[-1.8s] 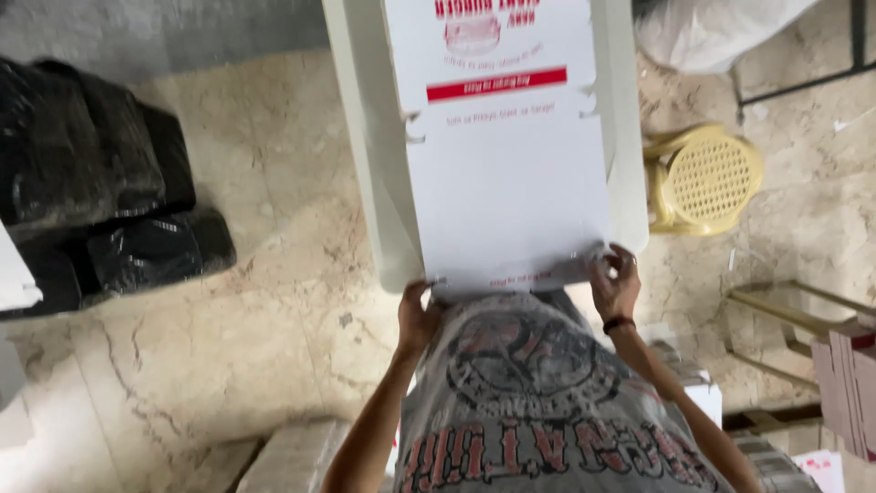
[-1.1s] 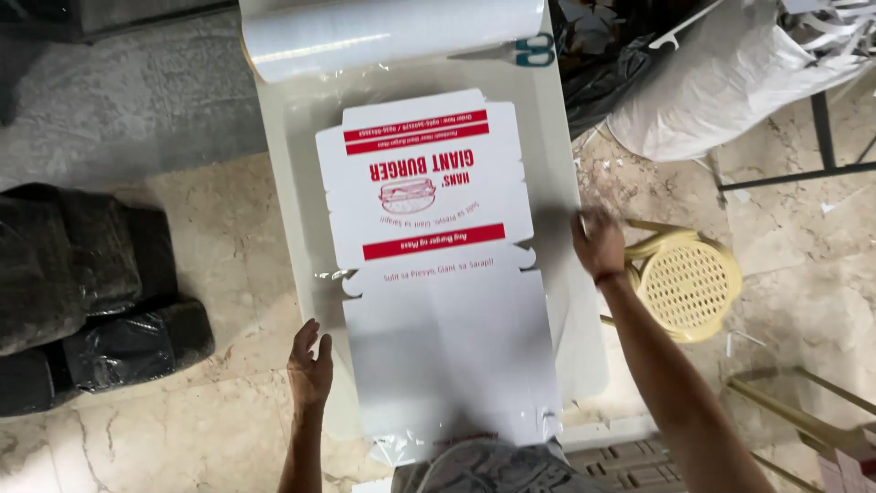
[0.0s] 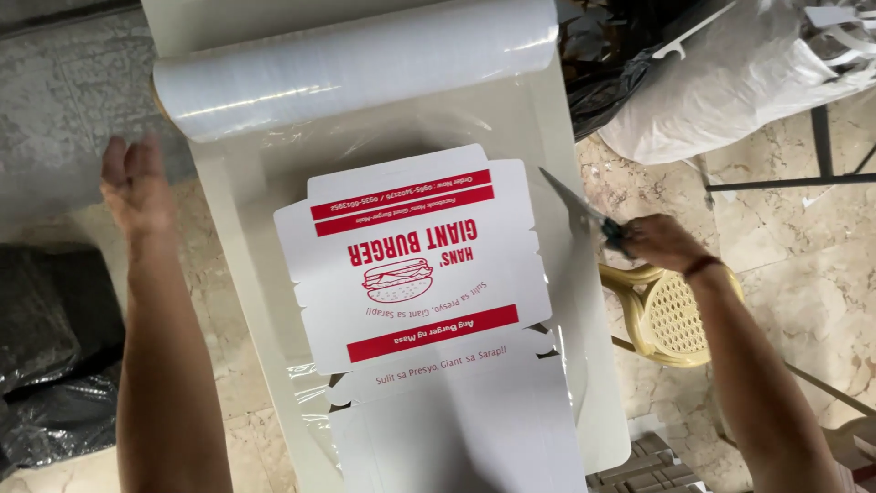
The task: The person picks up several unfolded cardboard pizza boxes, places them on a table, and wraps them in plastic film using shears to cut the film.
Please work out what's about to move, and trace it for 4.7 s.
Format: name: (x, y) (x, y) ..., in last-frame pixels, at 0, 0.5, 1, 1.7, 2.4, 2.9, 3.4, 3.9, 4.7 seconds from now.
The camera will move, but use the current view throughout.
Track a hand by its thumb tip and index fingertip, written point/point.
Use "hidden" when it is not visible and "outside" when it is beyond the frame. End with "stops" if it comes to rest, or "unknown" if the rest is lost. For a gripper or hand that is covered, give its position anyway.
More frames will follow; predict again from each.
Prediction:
teal-handled scissors: (597, 219) (564, 1) (668, 47) (718, 430) outside outside outside outside outside
roll of plastic film: (359, 68) (367, 55) (390, 115) (451, 362) (471, 468) outside outside outside outside
left hand: (148, 136)/(118, 139) (171, 66)/(179, 107) (130, 157)/(116, 215) (262, 454)/(270, 482) outside outside outside outside outside
right hand: (605, 230)/(618, 246) outside/(565, 0) (617, 72)/(654, 70) (637, 366)/(659, 370) outside outside outside outside outside

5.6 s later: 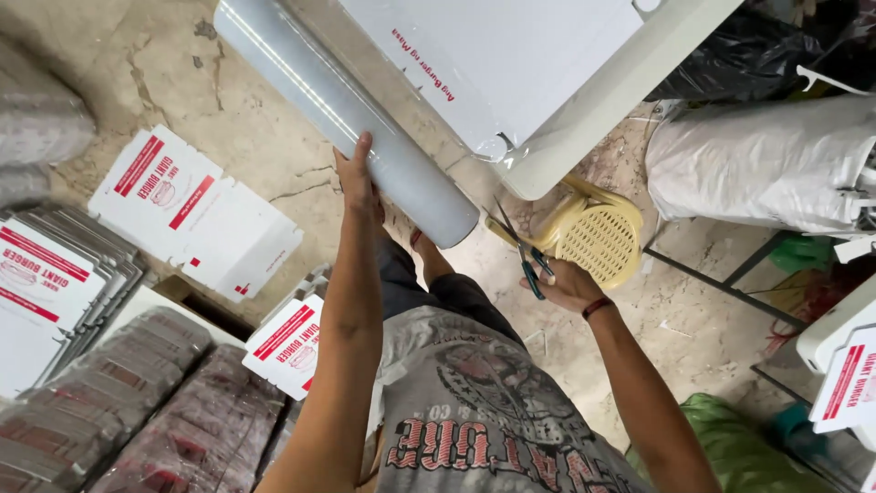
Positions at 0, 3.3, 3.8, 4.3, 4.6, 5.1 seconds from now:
teal-handled scissors: (520, 245) outside outside outside hidden hidden
roll of plastic film: (348, 120) hidden hidden (362, 186) (376, 195) (526, 286)
right hand: (521, 285)/(540, 287) outside outside (632, 149)/(631, 154) (472, 246)/(469, 252) (574, 339)/(571, 338)

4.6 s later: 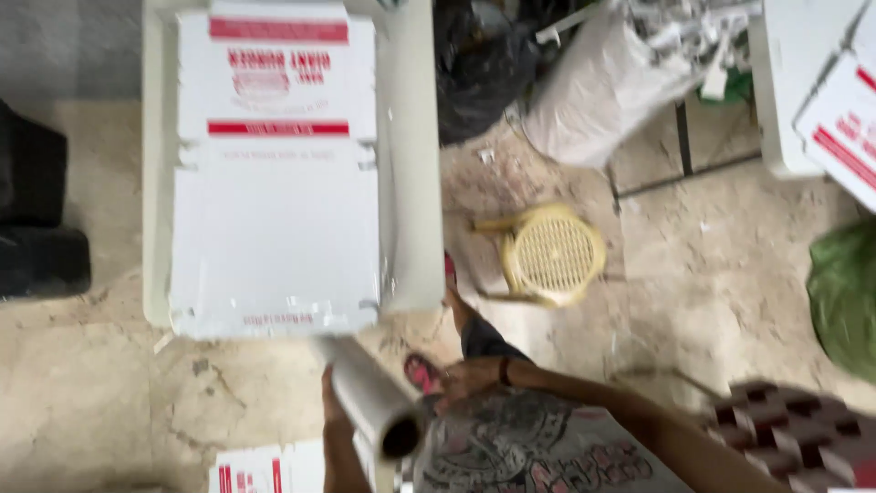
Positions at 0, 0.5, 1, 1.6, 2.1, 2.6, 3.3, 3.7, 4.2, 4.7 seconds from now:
roll of plastic film: (367, 393) (515, 369) (625, 286) (591, 258) stops
sheet of clear plastic film: (276, 171) (276, 171) (276, 171) (276, 171) (276, 171) (314, 212) (320, 180) (304, 174) (305, 170) (309, 177)
left hand: (323, 358)/(350, 355) (481, 394)/(492, 394) (330, 481)/(321, 483) (338, 453)/(334, 447) (193, 377)/(191, 362) (209, 321)/(205, 322) (179, 306)/(190, 301) (200, 302)/(211, 294) (207, 304)/(213, 304) (197, 311)/(202, 309)
right hand: (444, 379)/(448, 382) (560, 391)/(569, 383) (676, 305)/(672, 314) (712, 263)/(702, 264) (417, 330)/(418, 319) (413, 318)/(422, 321) (445, 316)/(444, 320) (411, 295)/(414, 295) (407, 293)/(405, 299) (429, 300)/(429, 302)

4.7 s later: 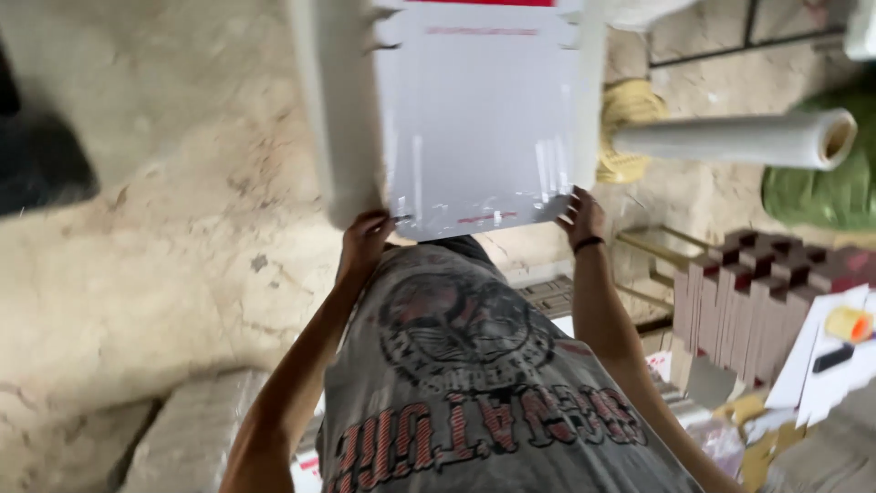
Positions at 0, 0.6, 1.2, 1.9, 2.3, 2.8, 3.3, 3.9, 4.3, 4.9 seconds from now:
sheet of clear plastic film: (479, 62) (488, 52) (507, 40) (472, 57) (486, 35) (474, 29) outside outside outside (478, 36)
left hand: (396, 220)/(388, 216) (400, 217)/(395, 220) (404, 212)/(398, 218) (372, 213)/(377, 220) (344, 86)/(347, 96) (340, 53)/(345, 59) (344, 13)/(342, 13) outside outside outside
right hand: (580, 188)/(571, 189) (551, 193)/(544, 194) (559, 199)/(555, 198) (561, 173)/(548, 186) (550, 106)/(549, 92) (363, 108)/(377, 79) outside outside outside outside

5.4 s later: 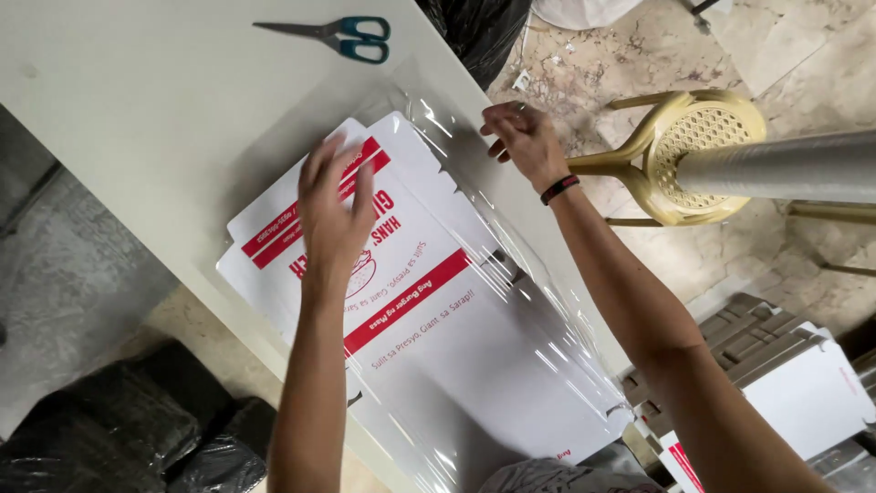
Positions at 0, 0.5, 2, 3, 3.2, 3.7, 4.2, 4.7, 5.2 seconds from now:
sheet of clear plastic film: (422, 315) (439, 292) (431, 291) (417, 301) (416, 300) (417, 305) (424, 312) (429, 308) (423, 313)
left hand: (368, 161)/(361, 143) (417, 79)/(403, 69) (406, 60)/(404, 72) (387, 91)/(399, 79) (388, 98)/(392, 84) (405, 107)/(411, 102) (409, 124)/(412, 128) (430, 149)/(429, 149) (453, 183)/(425, 140)
right hand: (487, 118)/(484, 115) (449, 131)/(449, 138) (473, 123)/(467, 122) (421, 107)/(420, 88) (436, 93)/(428, 95) (423, 133)/(426, 142) (454, 173)/(458, 174) (465, 190)/(475, 194) (473, 181)/(483, 185)

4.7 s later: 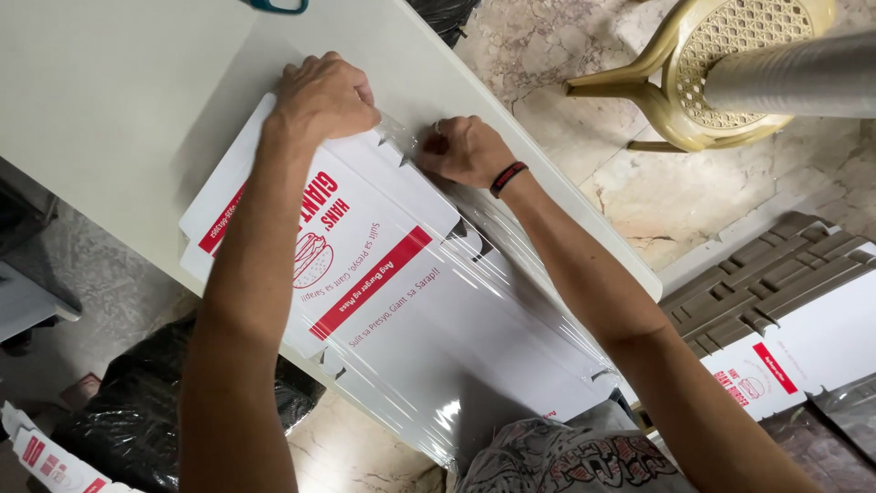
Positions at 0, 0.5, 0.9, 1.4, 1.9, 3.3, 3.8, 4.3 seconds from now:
sheet of clear plastic film: (390, 292) (392, 292) (393, 290) (391, 291) (390, 293) (390, 294) (392, 299) (408, 303)
left hand: (367, 119)/(370, 117) (411, 147)/(376, 100) (391, 129)/(386, 108) (405, 111)/(395, 116) (392, 106)/(397, 116) (405, 145)/(405, 135) (405, 135)/(382, 135) (495, 232)/(497, 238)
right hand: (421, 157)/(434, 159) (434, 142)/(447, 144) (441, 178)/(424, 174) (433, 157)/(443, 155) (415, 136)/(430, 135) (428, 150)/(432, 162) (424, 175)/(412, 176) (526, 263)/(533, 260)

